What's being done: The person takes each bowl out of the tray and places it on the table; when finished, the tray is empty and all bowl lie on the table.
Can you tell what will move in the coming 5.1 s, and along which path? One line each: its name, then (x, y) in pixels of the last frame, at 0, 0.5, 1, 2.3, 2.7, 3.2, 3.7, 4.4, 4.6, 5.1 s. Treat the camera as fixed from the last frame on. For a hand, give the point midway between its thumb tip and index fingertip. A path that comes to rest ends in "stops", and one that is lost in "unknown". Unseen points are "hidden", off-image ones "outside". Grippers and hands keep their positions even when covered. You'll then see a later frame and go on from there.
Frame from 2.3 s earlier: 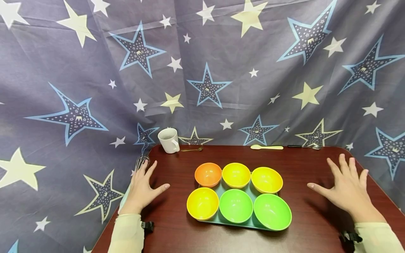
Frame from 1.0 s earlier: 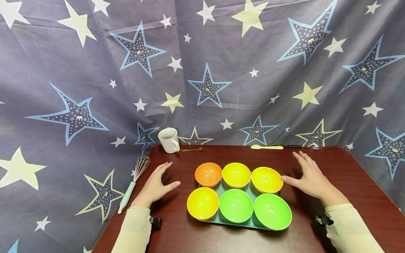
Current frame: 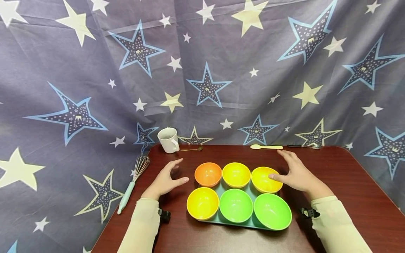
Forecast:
yellow bowl: (266, 181) (266, 181) (266, 181) (263, 179) (264, 178) (267, 175) (277, 171) (284, 170) stops
left hand: (182, 168) (187, 166) (192, 167) (197, 173) stops
right hand: (269, 163) (261, 168) (258, 173) (255, 176) (256, 176) (260, 172) (270, 168) (276, 168) stops

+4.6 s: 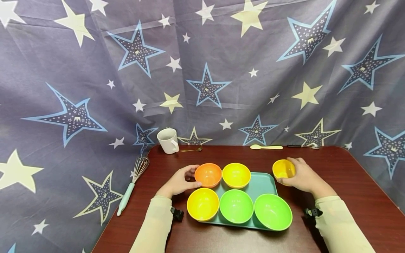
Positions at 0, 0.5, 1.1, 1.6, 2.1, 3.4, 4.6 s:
right hand: (277, 168) (278, 168) (278, 168) (278, 168) (276, 167) (254, 157) (233, 167)

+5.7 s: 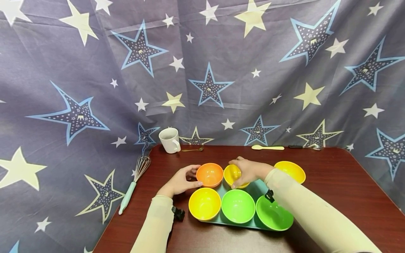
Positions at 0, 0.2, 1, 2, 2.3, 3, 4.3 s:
yellow bowl: (235, 176) (235, 176) (237, 174) (250, 167) (254, 167) (271, 163) (310, 160)
right hand: (226, 174) (226, 175) (228, 172) (241, 165) (245, 165) (262, 161) (300, 156)

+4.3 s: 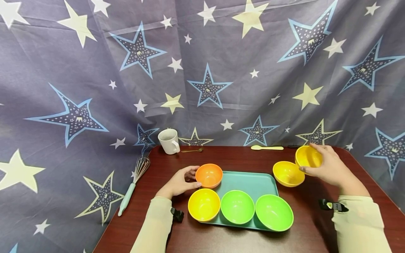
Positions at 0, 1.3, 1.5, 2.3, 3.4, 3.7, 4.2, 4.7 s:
yellow bowl: (309, 160) (318, 168) (318, 169) (318, 174) (317, 175) (317, 175) (323, 176) (323, 176)
right hand: (299, 156) (310, 163) (310, 164) (310, 170) (308, 170) (307, 169) (309, 159) (301, 152)

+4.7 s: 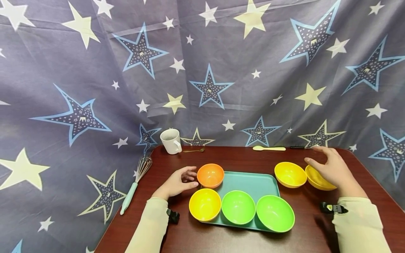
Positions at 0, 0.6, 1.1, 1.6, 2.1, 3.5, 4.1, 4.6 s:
left hand: (193, 174) (189, 178) (188, 187) (188, 195) (190, 199) stops
right hand: (303, 153) (287, 150) (267, 148) (252, 148) (241, 150) (219, 164) (215, 167) (214, 168)

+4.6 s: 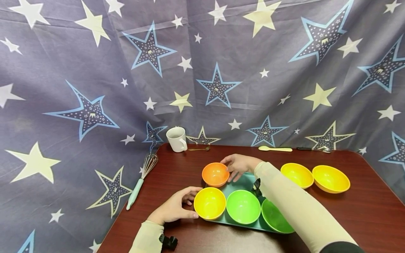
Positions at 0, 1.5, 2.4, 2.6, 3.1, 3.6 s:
orange bowl: (216, 174) (223, 170) (238, 165) (245, 165) (262, 163) (286, 166)
right hand: (219, 167) (226, 163) (242, 159) (249, 159) (267, 159) (293, 163)

